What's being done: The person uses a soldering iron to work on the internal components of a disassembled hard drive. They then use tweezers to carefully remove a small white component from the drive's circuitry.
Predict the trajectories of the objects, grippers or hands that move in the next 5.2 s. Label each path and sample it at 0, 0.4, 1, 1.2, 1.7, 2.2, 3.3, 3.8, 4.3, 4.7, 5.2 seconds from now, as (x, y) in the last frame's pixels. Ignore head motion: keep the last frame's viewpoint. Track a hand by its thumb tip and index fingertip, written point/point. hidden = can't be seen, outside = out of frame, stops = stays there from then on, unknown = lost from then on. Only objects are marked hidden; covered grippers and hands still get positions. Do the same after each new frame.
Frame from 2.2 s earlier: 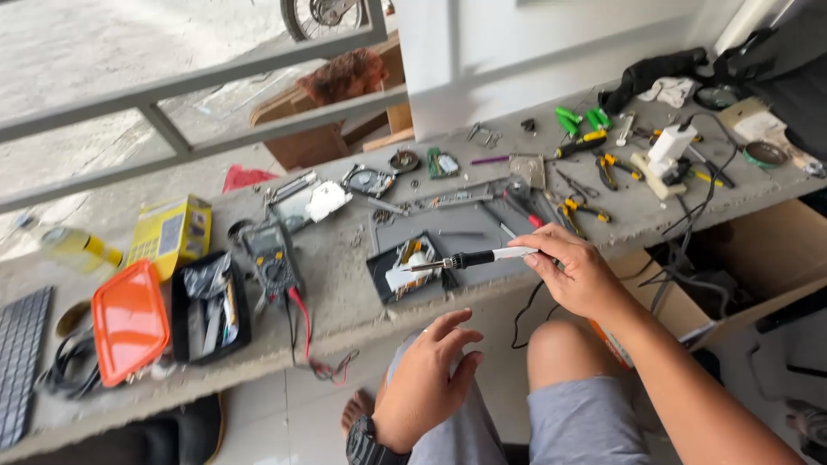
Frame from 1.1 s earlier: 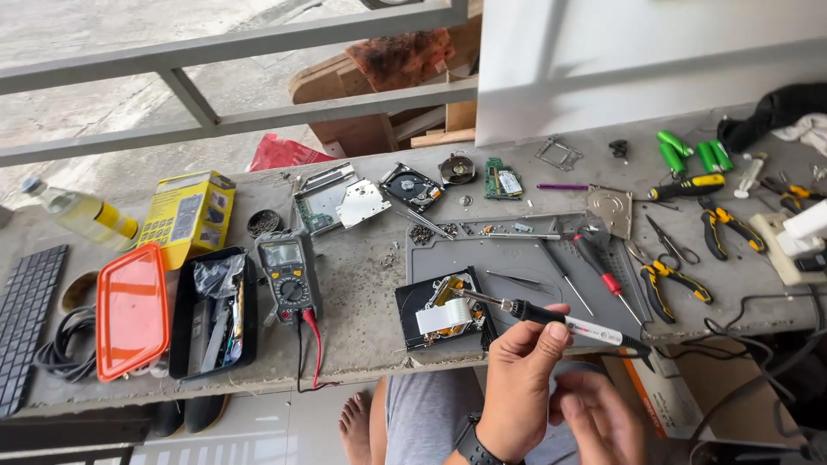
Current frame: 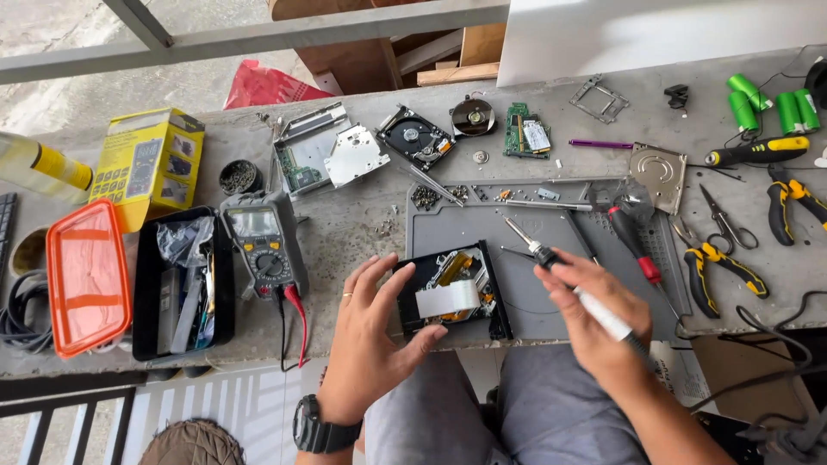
black and white soldering iron: (575, 289) (560, 306) (549, 278) (554, 266) (628, 259) (527, 299) (505, 304) (537, 308) (520, 315) (532, 312) (592, 294)
left hand: (442, 327)/(412, 269) (450, 335)/(404, 258) (446, 339)/(405, 261) (446, 339)/(406, 263) (449, 336)/(412, 262) (445, 338)/(432, 266) (432, 321)/(424, 270) (407, 326)/(417, 318) (407, 324)/(417, 318) (413, 320)/(418, 318) (428, 314)/(428, 306)
right hand: (555, 294)/(555, 277) (543, 294)/(529, 286) (550, 272)/(525, 259) (561, 262)/(533, 246) (597, 256)/(602, 237) (505, 299)/(501, 285) (471, 330)/(476, 294) (522, 317)/(521, 293) (505, 320)/(504, 290) (512, 314)/(514, 289) (596, 304)/(592, 285)

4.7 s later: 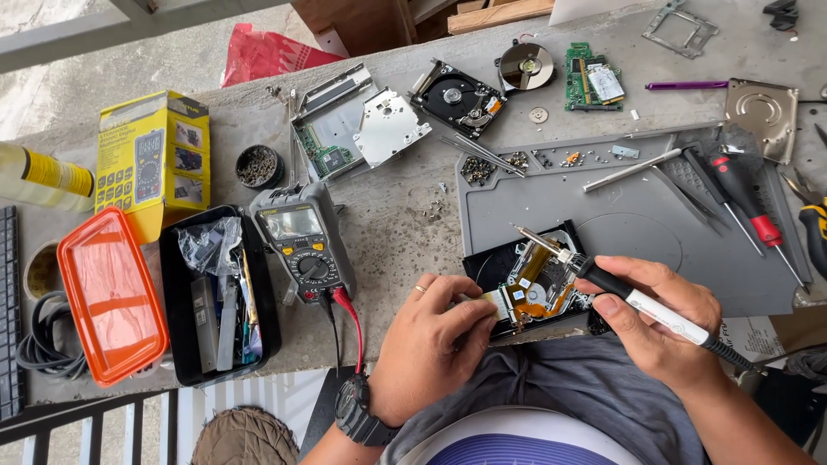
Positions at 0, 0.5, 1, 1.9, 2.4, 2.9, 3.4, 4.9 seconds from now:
black and white soldering iron: (628, 294) (700, 268) (711, 296) (703, 273) (698, 259) stops
open black drive with white ribbon cable: (530, 282) (541, 279) (541, 279) (541, 279) (549, 275) (541, 279) (528, 269) (518, 269)
left hand: (492, 315)/(495, 311) (511, 308)/(512, 300) (712, 334)/(716, 316) (696, 344)/(676, 290) (528, 335)/(514, 315) (484, 342)/(505, 308) (506, 327)/(488, 307) (487, 326)/(473, 312)
right hand: (601, 296)/(599, 267) (710, 281)/(696, 256) (751, 315)/(720, 290) (716, 299)/(721, 259) (718, 279)/(717, 247) (682, 288)/(684, 267) (542, 311)/(539, 309) (576, 272)/(572, 270)

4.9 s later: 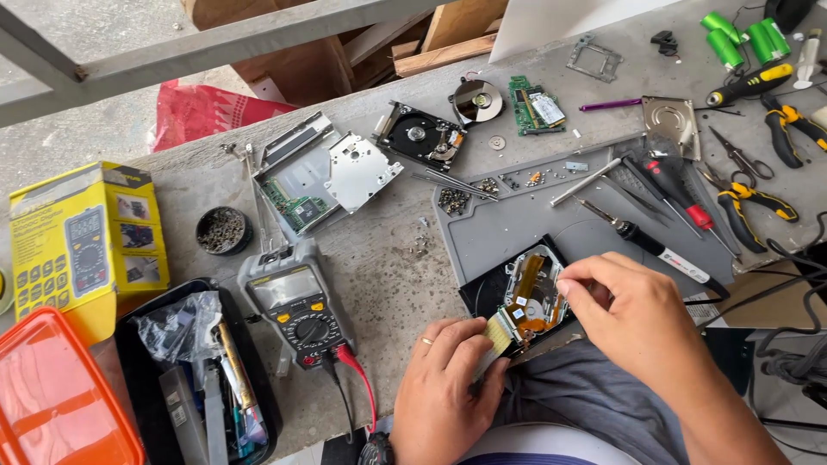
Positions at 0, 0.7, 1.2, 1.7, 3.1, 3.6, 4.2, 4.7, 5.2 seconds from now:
open black drive with white ribbon cable: (522, 296) (523, 287) (527, 286) (528, 285) (534, 293) (529, 294) (530, 291) (535, 290) (539, 290)
right hand: (568, 287)/(563, 285) (522, 315)/(523, 294) (529, 307)/(525, 275) (535, 302)/(532, 289) (555, 266)/(539, 231) (545, 283)/(534, 265) (548, 275)/(538, 260) (567, 266)/(555, 255) (570, 344)/(541, 326)

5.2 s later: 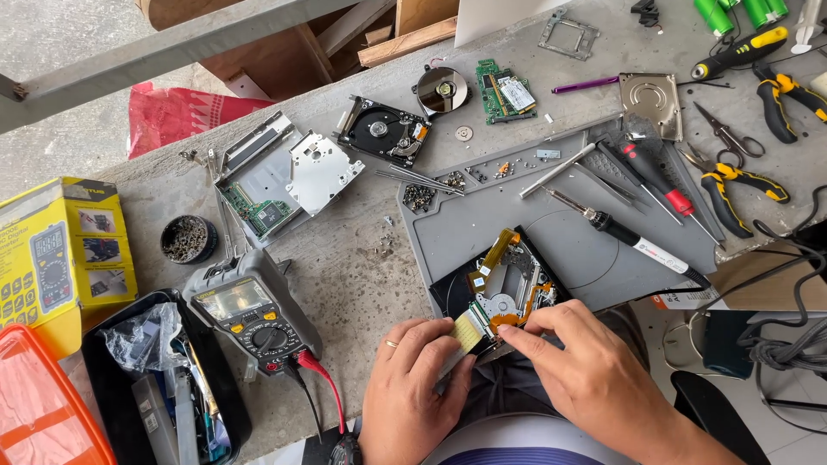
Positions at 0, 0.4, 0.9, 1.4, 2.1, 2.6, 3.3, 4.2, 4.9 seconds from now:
slim black screwdriver: (637, 181) (637, 181) (637, 181) (637, 181) (637, 181) (637, 181) (625, 164) (557, 305) hidden
right hand: (534, 342)/(502, 325) (499, 332)/(508, 343) (506, 326)/(514, 335) (527, 318)/(519, 308) (520, 331)/(498, 321) (592, 303)/(570, 295) (662, 197)/(653, 192) (533, 335)/(595, 249) (503, 376)/(511, 355)

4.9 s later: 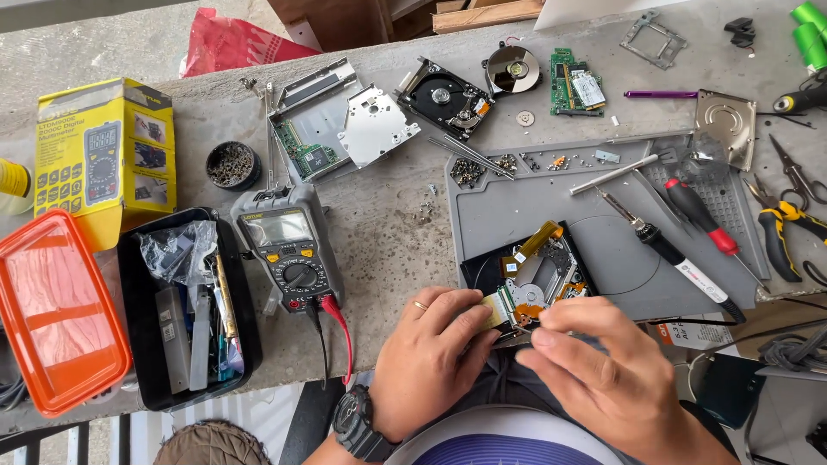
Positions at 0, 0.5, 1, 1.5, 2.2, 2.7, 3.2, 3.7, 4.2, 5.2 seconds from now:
slim black screwdriver: hidden hidden hidden (548, 329) (553, 316) (586, 287) (618, 242) (598, 288) (584, 299) (555, 321)
left hand: (497, 329)/(489, 311) (496, 330)/(492, 312) (495, 330)/(489, 312) (495, 331)/(487, 313) (479, 336)/(511, 317) (520, 331)/(513, 311) (416, 229)/(411, 233) (518, 302)/(522, 282) (508, 317)/(508, 255) (479, 315)/(481, 277)
right hand: (524, 359)/(544, 337) (575, 340)/(550, 311) (555, 363)/(540, 328) (518, 331)/(519, 315) (530, 326)/(525, 298) (542, 312)/(547, 273) (592, 276)/(587, 246) (584, 300)/(573, 287) (569, 324)/(548, 312) (578, 313)/(546, 304)

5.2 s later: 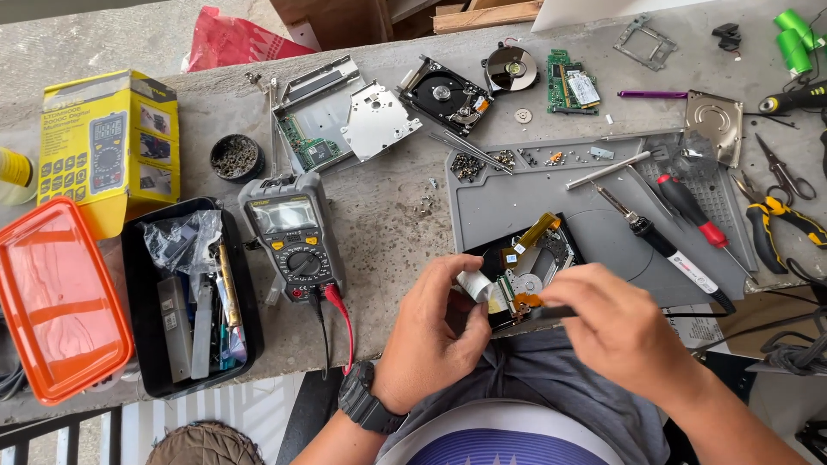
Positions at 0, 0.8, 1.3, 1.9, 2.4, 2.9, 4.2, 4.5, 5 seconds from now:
slim black screwdriver: (553, 311) (578, 319) (577, 324) (589, 327) (588, 328) (598, 313) (573, 326) (562, 339) (604, 309)
left hand: (480, 304)/(481, 267) (501, 321)/(503, 310) (498, 320)/(506, 315) (503, 316)/(503, 317) (491, 321)/(496, 328) (522, 316)/(510, 322) (516, 313)/(519, 312) stops
right hand: (575, 304)/(545, 294) (567, 346)/(524, 323) (565, 351)/(524, 325) (567, 346)/(541, 338) (593, 352)/(582, 324) (605, 327)/(597, 302) (572, 338)/(564, 314) (541, 334)/(535, 318) (599, 336)/(606, 299)

